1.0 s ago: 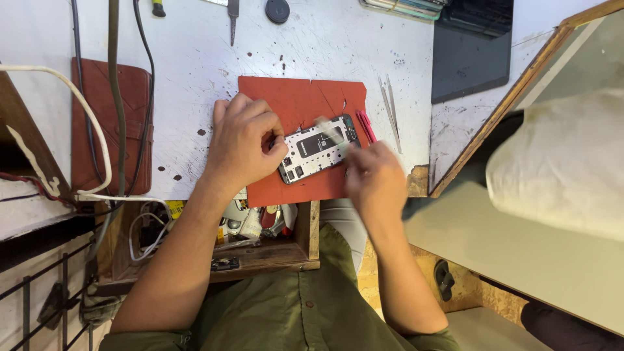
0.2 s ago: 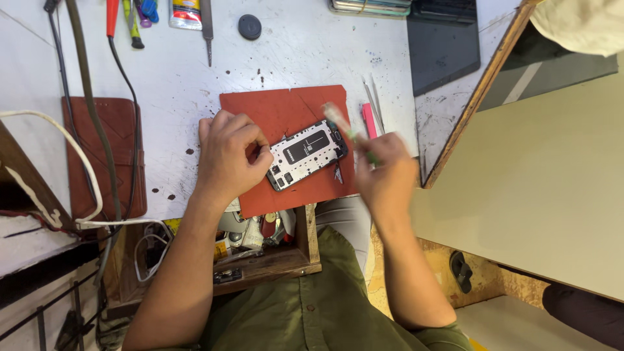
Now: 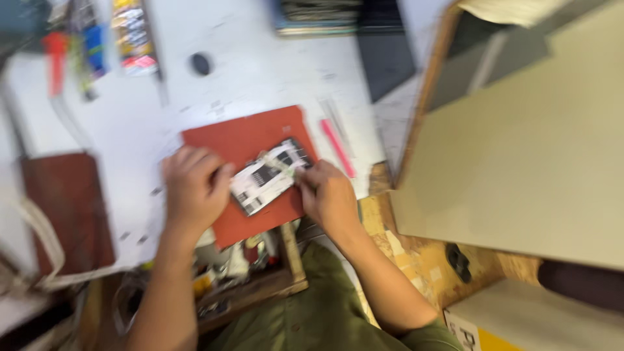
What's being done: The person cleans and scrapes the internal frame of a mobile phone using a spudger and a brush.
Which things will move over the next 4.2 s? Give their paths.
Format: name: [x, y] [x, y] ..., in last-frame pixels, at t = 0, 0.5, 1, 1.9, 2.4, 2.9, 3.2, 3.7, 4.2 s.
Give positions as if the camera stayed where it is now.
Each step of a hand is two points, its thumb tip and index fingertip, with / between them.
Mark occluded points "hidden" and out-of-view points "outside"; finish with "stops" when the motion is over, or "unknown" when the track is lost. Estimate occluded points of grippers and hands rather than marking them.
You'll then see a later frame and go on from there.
green and white toothbrush: [295, 175] [297, 169] [305, 157] [262, 200] [265, 206] [307, 155] [344, 135] [351, 134] [351, 134]
pink spudger tool: [337, 148] [337, 148] [337, 148] [337, 148] [337, 148] [337, 148] [337, 148] [337, 148] [351, 151]
left hand: [228, 167]/[223, 172] [232, 178]/[224, 175] [245, 174]/[237, 170] [219, 152]/[222, 154] [220, 154]/[222, 157] [219, 153]/[220, 153] [219, 152]/[219, 150] [210, 157]/[216, 148] [198, 163]/[200, 160]
right hand: [299, 177]/[299, 174] [323, 180]/[319, 180] [313, 167]/[315, 165] [266, 208]/[264, 202] [271, 218]/[272, 213] [314, 165]/[310, 159] [344, 144]/[345, 138] [347, 158]/[349, 145] [346, 169]/[346, 159]

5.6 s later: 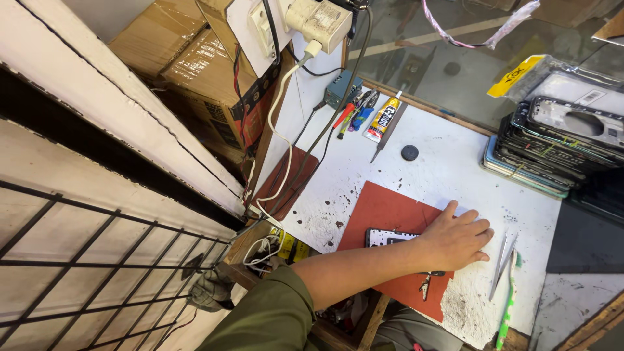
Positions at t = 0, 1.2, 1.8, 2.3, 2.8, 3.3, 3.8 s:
pink spudger tool: hidden outside outside outside outside outside [467, 338]
opened phone frame: [402, 243] [402, 243] [402, 243] [402, 243] [429, 256] [461, 263] [461, 263]
left hand: [485, 259]/[489, 233] outside outside [456, 320]/[439, 327] [414, 276]/[429, 229] [426, 296]/[443, 259] [425, 301]/[432, 290]

